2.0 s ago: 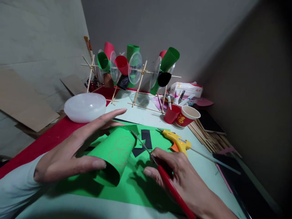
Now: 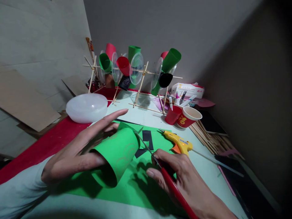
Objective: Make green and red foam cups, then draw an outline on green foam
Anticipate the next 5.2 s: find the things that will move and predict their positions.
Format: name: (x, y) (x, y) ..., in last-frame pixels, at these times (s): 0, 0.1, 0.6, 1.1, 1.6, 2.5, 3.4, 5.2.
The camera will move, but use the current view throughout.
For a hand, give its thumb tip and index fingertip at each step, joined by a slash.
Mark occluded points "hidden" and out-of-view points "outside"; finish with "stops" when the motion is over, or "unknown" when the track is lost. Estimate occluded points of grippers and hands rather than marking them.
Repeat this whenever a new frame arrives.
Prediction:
green foam cup: (116, 155) (117, 156) (116, 160) (112, 167) (114, 168) (114, 154) (110, 160) hidden
left hand: (113, 157)/(120, 114) (112, 161)/(121, 114) (111, 164)/(121, 116) (111, 167)/(123, 118) (114, 172)/(125, 119) (109, 144)/(119, 110) (108, 152)/(120, 111) unknown
right hand: (146, 169)/(164, 178) (148, 168)/(165, 178) (145, 173)/(164, 178) (148, 171)/(165, 183) (143, 176)/(163, 182) (148, 167)/(165, 177) (149, 172)/(165, 184) (144, 177)/(165, 181)

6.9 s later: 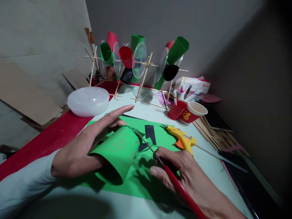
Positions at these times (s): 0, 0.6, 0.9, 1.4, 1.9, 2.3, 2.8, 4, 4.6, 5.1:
green foam cup: (116, 154) (114, 155) (115, 154) (111, 156) (112, 155) (111, 157) (113, 158) (140, 168) stops
red-handled scissors: (167, 169) (167, 170) (165, 170) (165, 170) (166, 169) (169, 162) (175, 152) (171, 150) (181, 145) (180, 150)
curved green foam offcut: hidden hidden hidden (144, 143) (144, 143) (144, 143) (144, 143) (165, 116) (135, 103) (139, 103)
left hand: (122, 146)/(129, 107) (124, 151)/(128, 106) (126, 147)/(130, 108) (122, 148)/(128, 108) (115, 147)/(130, 112) (115, 148)/(131, 113) (116, 150)/(134, 120) (165, 131)/(161, 114) (138, 104)/(137, 106) (138, 108)/(141, 108)
right hand: (148, 167)/(167, 176) (151, 164)/(168, 178) (144, 170)/(165, 175) (144, 173)/(165, 176) (143, 173)/(165, 174) (148, 166)/(170, 167) (156, 149)/(169, 154) (170, 145)/(168, 138) (170, 143)/(169, 138) (158, 151)/(165, 142)

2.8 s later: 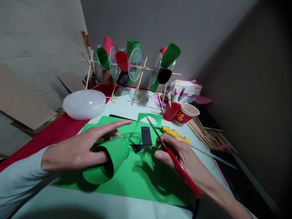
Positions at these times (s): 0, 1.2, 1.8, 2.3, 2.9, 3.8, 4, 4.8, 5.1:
green foam cup: (109, 159) (135, 168) (135, 168) (135, 168) (135, 168) (156, 161) (156, 157) (116, 128) (120, 134)
red-handled scissors: (169, 151) (166, 150) (175, 145) (173, 150) (166, 153) (185, 138) (187, 141) (166, 154) (162, 154)
curved green foam offcut: (134, 137) (156, 118) (128, 106) (131, 105) (128, 106) hidden hidden hidden hidden
left hand: (112, 152)/(130, 122) (158, 132)/(155, 115) (133, 107)/(132, 109) (134, 110)/(136, 111) (134, 114)/(133, 113) unknown
right hand: (151, 149)/(164, 154) (165, 146)/(163, 139) (164, 143)/(164, 138) (153, 151)/(160, 142) (155, 151)/(158, 147) (166, 137)/(172, 133) (167, 137)/(173, 132) (150, 156)/(156, 151) (147, 157)/(156, 153)

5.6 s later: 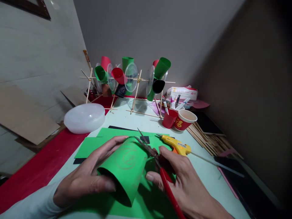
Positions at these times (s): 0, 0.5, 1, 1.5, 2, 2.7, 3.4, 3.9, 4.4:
green foam cup: (125, 168) (125, 168) (125, 168) (119, 171) (127, 162) stops
red-handled scissors: (162, 169) (162, 169) (164, 171) (164, 164) (160, 161) (167, 158) (169, 159) (167, 151) (167, 154)
tiny green foam sliver: hidden hidden hidden hidden (145, 143) (139, 147) (91, 115) hidden hidden
left hand: (116, 185)/(125, 137) (119, 182)/(124, 139) (116, 175)/(125, 137) (123, 150)/(132, 148) (121, 139)/(126, 135) (141, 150)/(138, 157) (104, 119)/(93, 121) unknown
right hand: (144, 171)/(161, 171) (144, 171)/(161, 174) (150, 165)/(160, 176) (148, 160)/(157, 159) (157, 161)/(156, 149) (167, 158)/(162, 145) (167, 158)/(164, 145) (165, 157)/(163, 143) (162, 152)/(163, 145)

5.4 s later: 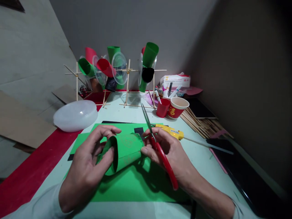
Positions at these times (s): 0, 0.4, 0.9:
green foam cup: (123, 153) (125, 159) (110, 150)
left hand: (115, 143)/(112, 144) (124, 142)/(124, 134) (115, 139)/(118, 123)
right hand: (135, 151)/(145, 138) (136, 152)/(145, 137) (143, 140)/(145, 140)

